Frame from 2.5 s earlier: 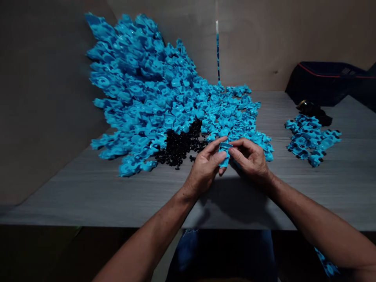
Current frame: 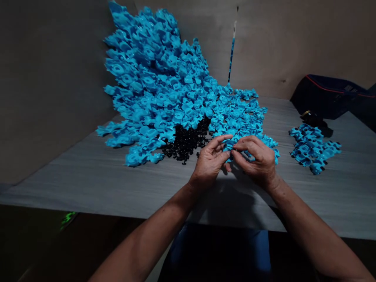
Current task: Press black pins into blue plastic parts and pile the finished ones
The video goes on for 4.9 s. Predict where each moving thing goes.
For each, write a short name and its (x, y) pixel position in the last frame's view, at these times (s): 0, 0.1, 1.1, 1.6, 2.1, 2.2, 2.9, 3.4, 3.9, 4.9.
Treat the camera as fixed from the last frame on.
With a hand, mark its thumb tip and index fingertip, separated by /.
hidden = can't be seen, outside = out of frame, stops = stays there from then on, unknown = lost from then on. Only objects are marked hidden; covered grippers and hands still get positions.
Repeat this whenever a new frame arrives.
blue plastic car body: (229, 150) (228, 149) (228, 150) (227, 153) (289, 131) (302, 126) (279, 110) stops
blue plastic car body: hidden hidden hidden hidden (258, 166) (258, 166) (258, 166) (255, 164) (238, 150) (292, 123)
left hand: (235, 153)/(233, 138) (236, 153)/(234, 138) (232, 146)/(233, 140) (231, 143)/(234, 140) (231, 143)/(227, 141) (230, 145)/(226, 142) (242, 165)/(247, 163) (259, 167)/(261, 164) (239, 144)/(242, 138) (304, 116)/(297, 110)
right hand: (236, 149)/(231, 152) (236, 149)/(231, 151) (236, 149)/(235, 143) (233, 149)/(233, 141) unknown

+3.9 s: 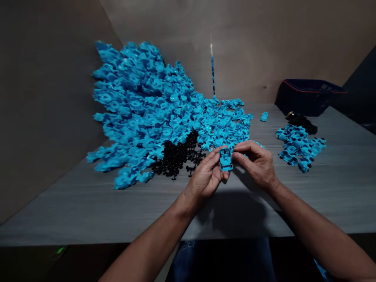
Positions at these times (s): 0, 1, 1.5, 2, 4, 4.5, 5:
blue plastic car body: (264, 117) (264, 117) (264, 117) (271, 108) hidden hidden hidden
blue plastic car body: (226, 159) (271, 128) (289, 175) stops
left hand: (223, 154)/(226, 148) (276, 121)/(272, 115) (266, 118)/(265, 110) (274, 111)/(274, 110) (237, 168)/(239, 176) unknown
right hand: (233, 154)/(235, 154) (218, 173)/(215, 173) (213, 181)/(213, 181) unknown

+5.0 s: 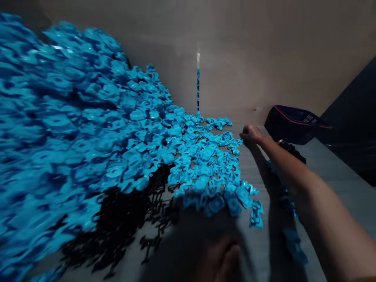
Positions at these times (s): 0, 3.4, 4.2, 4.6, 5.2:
blue plastic car body: (295, 247) hidden hidden (192, 238) (216, 243)
black axle pin: hidden hidden hidden (222, 236) (218, 257)
left hand: (238, 248)/(244, 259) (271, 208)/(273, 198) (239, 201)/(244, 190) (210, 250)/(195, 220) (231, 258)/(221, 224)

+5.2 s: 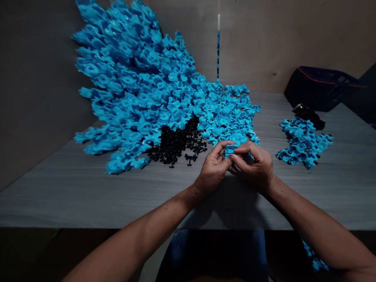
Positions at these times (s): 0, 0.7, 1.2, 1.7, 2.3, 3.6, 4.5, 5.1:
blue plastic car body: hidden hidden hidden hidden hidden (192, 130) (172, 130) (189, 136)
black axle pin: (231, 155) (235, 151) (232, 147) (233, 148) (230, 147) hidden hidden hidden
left hand: (240, 156)/(234, 145) (232, 149)/(235, 144) (230, 149)/(231, 141) (232, 149)/(233, 142) (231, 151)/(233, 144) (204, 133)/(195, 119) (181, 122)/(170, 125) (199, 133)/(191, 129)
right hand: (233, 154)/(234, 156) (236, 151)/(239, 155) (235, 151)/(237, 148) (236, 151)/(237, 152) (235, 153)/(241, 150) (236, 147)/(235, 146) (207, 159)/(197, 152) (218, 161)/(214, 158)

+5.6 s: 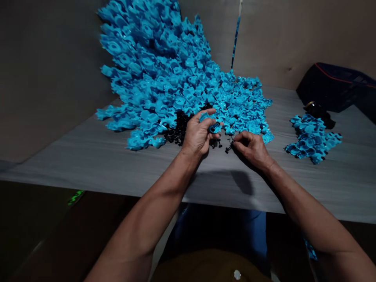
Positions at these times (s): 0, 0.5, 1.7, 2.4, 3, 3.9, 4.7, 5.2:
blue plastic car body: (208, 122) (232, 134) (218, 126) (228, 135) (187, 113) (236, 136) (239, 140) (240, 142)
black axle pin: (231, 141) (245, 130) hidden hidden hidden hidden hidden hidden
black axle pin: hidden (245, 167) (259, 180) hidden hidden hidden hidden hidden
black axle pin: hidden hidden (270, 151) (281, 134) (283, 124) (254, 136) (246, 139) (248, 138)
left hand: (217, 121)/(214, 111) (237, 135)/(235, 125) (221, 123)/(216, 116) (235, 131)/(231, 125) (188, 108)/(180, 109) (244, 136)/(242, 128) (249, 143)/(249, 135) (248, 135)/(246, 134)
right hand: (234, 143)/(234, 145) (248, 133)/(246, 135) (265, 179)/(266, 181) (285, 136)/(279, 137) (281, 130)/(278, 130) (256, 139)/(251, 142) (251, 142)/(247, 151) (251, 141)/(246, 146)

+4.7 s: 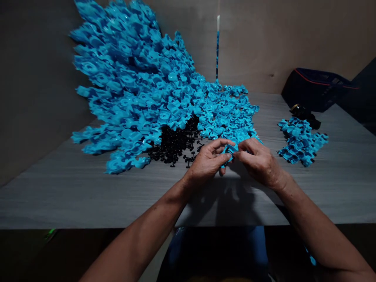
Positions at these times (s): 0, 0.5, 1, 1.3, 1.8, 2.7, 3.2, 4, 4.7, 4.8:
blue plastic car body: hidden hidden hidden hidden hidden hidden hidden (217, 140) (201, 143) (202, 143)
black axle pin: (233, 154) (234, 153) (229, 146) (231, 148) hidden hidden hidden hidden hidden hidden
left hand: (236, 157)/(236, 147) (234, 149)/(234, 146) (232, 147)/(230, 142) (232, 149)/(232, 144) (225, 140)/(231, 140) (203, 130)/(203, 132) (208, 135)/(209, 134) (214, 144)/(218, 140) (201, 124)/(200, 134) (201, 130)/(203, 136)
right hand: (239, 155)/(236, 164) (238, 155)/(233, 160) (234, 151)/(230, 146) (234, 152)/(231, 149) (230, 157)/(232, 138) (255, 140)/(251, 137) (219, 158)/(218, 160) (226, 163)/(227, 164) (231, 160)/(224, 158) (231, 159)/(226, 154)

